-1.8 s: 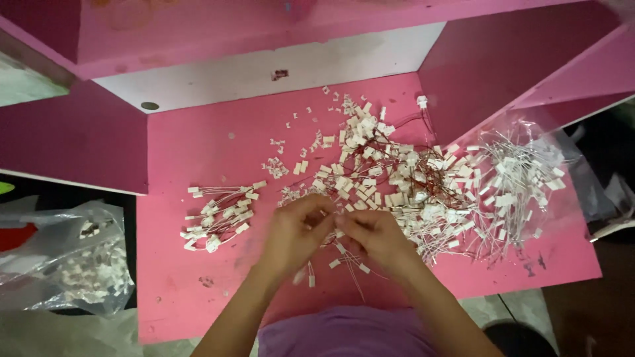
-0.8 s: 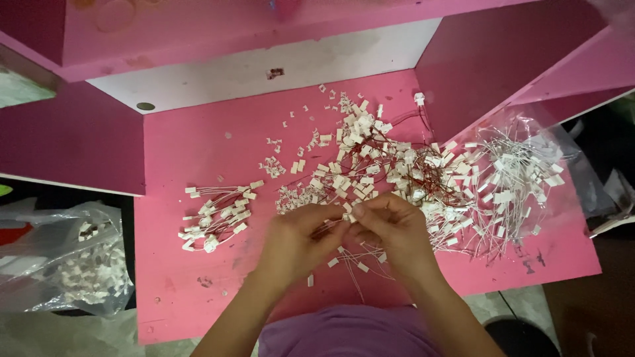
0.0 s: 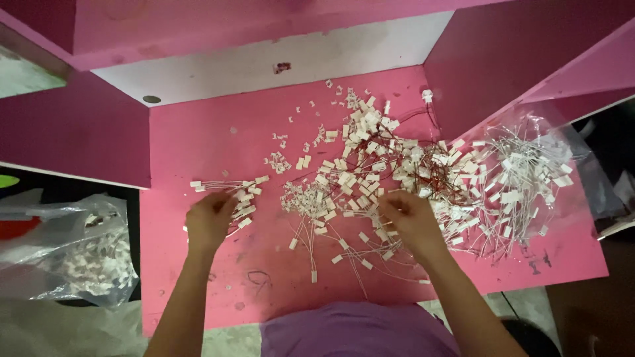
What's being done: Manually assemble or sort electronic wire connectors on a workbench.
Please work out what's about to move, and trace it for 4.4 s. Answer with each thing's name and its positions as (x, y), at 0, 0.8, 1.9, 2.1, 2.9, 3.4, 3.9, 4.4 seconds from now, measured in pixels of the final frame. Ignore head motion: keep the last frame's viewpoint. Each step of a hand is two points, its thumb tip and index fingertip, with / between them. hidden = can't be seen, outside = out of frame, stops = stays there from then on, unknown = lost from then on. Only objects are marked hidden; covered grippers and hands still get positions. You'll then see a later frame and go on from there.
red wire lead with white plug: hidden (343, 170) (320, 192) (336, 191) (332, 212) (361, 199) (358, 201) (351, 209)
small cream connector housing: hidden hidden hidden (362, 200) (382, 205) (365, 194) (361, 196) (372, 203)
left hand: (234, 200)/(230, 195) (347, 179)/(337, 176) (329, 196)/(322, 188) (328, 196)/(326, 192) (353, 204)/(352, 193) (358, 203)/(364, 209) (357, 205)/(364, 218) (343, 217)/(345, 224)
right hand: (382, 204)/(379, 202) (356, 216)/(351, 204) (337, 218)/(334, 206) (366, 204)/(359, 196) (361, 205)/(357, 203) (373, 191)/(360, 185) (369, 197)/(361, 199) (383, 207)/(364, 182)

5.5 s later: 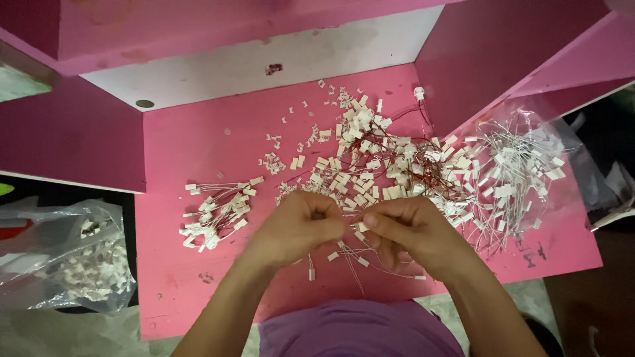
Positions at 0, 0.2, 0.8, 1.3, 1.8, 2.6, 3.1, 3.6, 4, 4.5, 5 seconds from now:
red wire lead with white plug: (348, 219) (350, 220) (350, 213) (351, 217) (361, 208) (340, 225) (327, 209) (328, 223) (333, 242) (332, 218) (331, 221)
small cream connector housing: (362, 226) (357, 223) (359, 215) (358, 217) (392, 206) (354, 214) (345, 210) (350, 228) (348, 224) (354, 209) (348, 213)
left hand: (339, 232)/(332, 238) (343, 229)/(335, 237) (343, 218)/(345, 222) (346, 223)/(342, 223) (292, 187)/(291, 185) (294, 186)/(290, 165) (336, 200)/(341, 180) (338, 226)/(351, 194) (342, 224)/(347, 205) stops
right hand: (371, 218)/(364, 234) (364, 215)/(355, 222) (371, 207)/(355, 211) (373, 208)/(354, 211) (399, 196)/(392, 204) (353, 204)/(351, 215) (351, 201)/(344, 206) (351, 216)/(347, 220) (352, 209)/(348, 214) (367, 197)/(366, 207) (354, 203)/(354, 213)

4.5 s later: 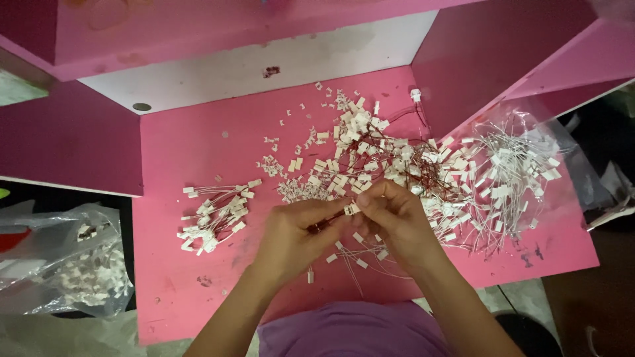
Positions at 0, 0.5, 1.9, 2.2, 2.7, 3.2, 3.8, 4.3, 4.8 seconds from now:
red wire lead with white plug: (329, 219) (329, 222) (360, 256) (368, 276) (380, 245) (383, 244) (376, 238) (369, 243) (369, 241)
small cream connector housing: (351, 209) (345, 214) (359, 242) (369, 262) (394, 222) (391, 222) (388, 219) (384, 224) (381, 224)
white wire lead with white plug: (311, 274) (311, 274) (351, 207) (338, 211) (348, 252) (348, 261) (338, 260) (338, 260) (334, 256)
left hand: (341, 224)/(344, 201) (339, 224)/(346, 203) (350, 215)/(356, 209) (335, 188)/(340, 184) (363, 219)/(369, 218) (358, 220)/(374, 227) (349, 217)/(365, 228) (344, 223)/(361, 232) (352, 214)/(364, 228)
right hand: (364, 197)/(364, 207) (352, 204)/(352, 213) (353, 231)/(354, 238) (350, 250)/(350, 255) (385, 194)/(379, 189) (382, 194)/(382, 199) (379, 192)/(379, 199) (376, 198)/(373, 200) (374, 200)/(371, 200)

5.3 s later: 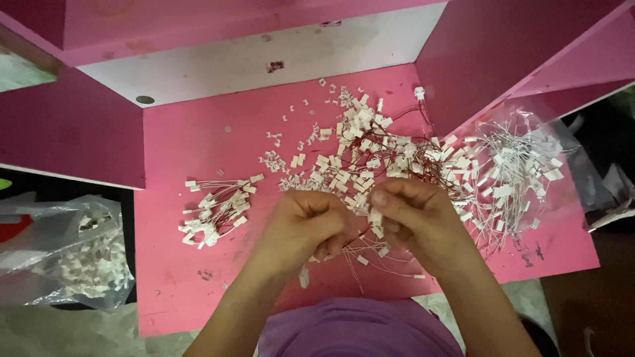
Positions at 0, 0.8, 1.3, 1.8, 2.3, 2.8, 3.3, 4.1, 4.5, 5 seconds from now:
red wire lead with white plug: (357, 237) (353, 242) (358, 219) (354, 226) (368, 214) (355, 227) (357, 223) (350, 231) (345, 219) (343, 219)
small cream connector housing: (375, 217) (355, 206) (351, 203) (371, 211) (393, 201) (370, 217) (367, 217) (357, 225) (354, 218) (358, 209)
white wire lead with white plug: (310, 261) (302, 274) (344, 210) (328, 235) (346, 219) (340, 228) (343, 225) (335, 235) (333, 230) (341, 216)
left hand: (347, 217)/(350, 228) (353, 228)/(350, 244) (347, 222)/(347, 233) (327, 198)/(332, 203) (298, 213)/(290, 218) (296, 213)/(297, 216) (302, 220)/(297, 216) (305, 215)/(305, 218) (338, 208)/(342, 201) (349, 222)/(352, 200)
right hand: (381, 195)/(373, 193) (364, 205)/(359, 211) (363, 200)/(359, 208) (374, 194)/(368, 203) (395, 187)/(397, 204) (364, 204)/(371, 222) (361, 205)/(367, 222) (351, 215)/(354, 226) (352, 204)/(344, 214) (367, 195)/(361, 201)

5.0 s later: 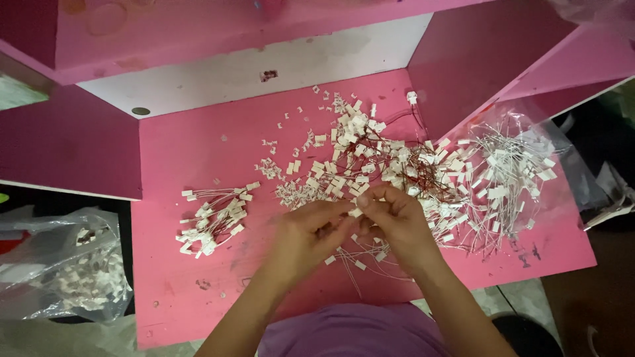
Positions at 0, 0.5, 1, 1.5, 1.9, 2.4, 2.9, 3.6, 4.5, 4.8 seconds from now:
red wire lead with white plug: (337, 222) (349, 222) (263, 217) (217, 214) (214, 252) stops
white wire lead with white plug: (339, 219) (293, 214) (256, 210) (225, 207) hidden hidden hidden hidden hidden hidden
red wire lead with white plug: hidden hidden hidden (426, 199) (409, 205) (359, 225) (345, 249) (291, 245) (302, 258) (308, 258)
left hand: (347, 225)/(349, 203) (351, 228)/(350, 211) (349, 223)/(351, 207) (230, 211)/(222, 198) (338, 206)/(342, 202) (349, 196)/(356, 194) (357, 216)/(369, 224) (304, 212)/(311, 219) (320, 231)/(322, 241) (333, 231)/(336, 239)
right hand: (364, 198)/(359, 204) (366, 203)/(363, 210) (360, 203)/(358, 210) (415, 201)/(435, 197) (418, 197)/(411, 203) (366, 223)/(350, 231) (387, 204)/(374, 194) (363, 225)/(360, 218) (343, 219)/(344, 211) (363, 217)/(351, 203)

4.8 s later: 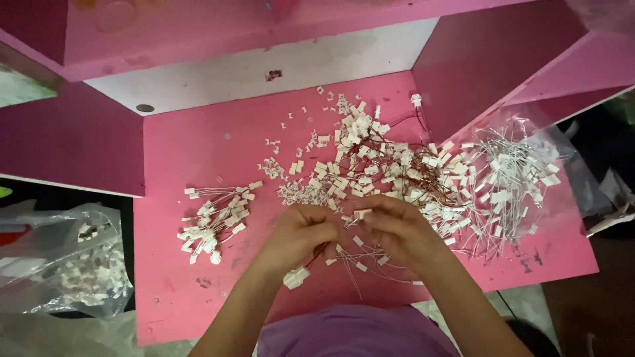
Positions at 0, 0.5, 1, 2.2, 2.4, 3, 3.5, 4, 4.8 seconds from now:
red wire lead with white plug: (313, 258) (315, 261) (314, 265) (315, 254) (316, 253) (352, 209) (349, 212) (376, 213) (351, 226)
small cream connector housing: (362, 214) (365, 215) (369, 220) (359, 218) (356, 223) (359, 208) (364, 208) (403, 205) (369, 218)
left hand: (337, 231)/(340, 239) (341, 235)/(342, 242) (344, 240)/(342, 249) (346, 224)/(344, 238) (347, 227)/(348, 238) (353, 213)/(343, 221) (347, 213)/(350, 221) (306, 204)/(307, 203) (312, 220)/(307, 219)
right hand: (368, 218)/(356, 204) (378, 214)/(363, 208) (381, 207)/(364, 218) (366, 210)/(354, 207) (363, 214)/(352, 212) (368, 202)/(355, 202) (375, 200)/(360, 203) (409, 195)/(400, 200) (373, 206)/(369, 216)

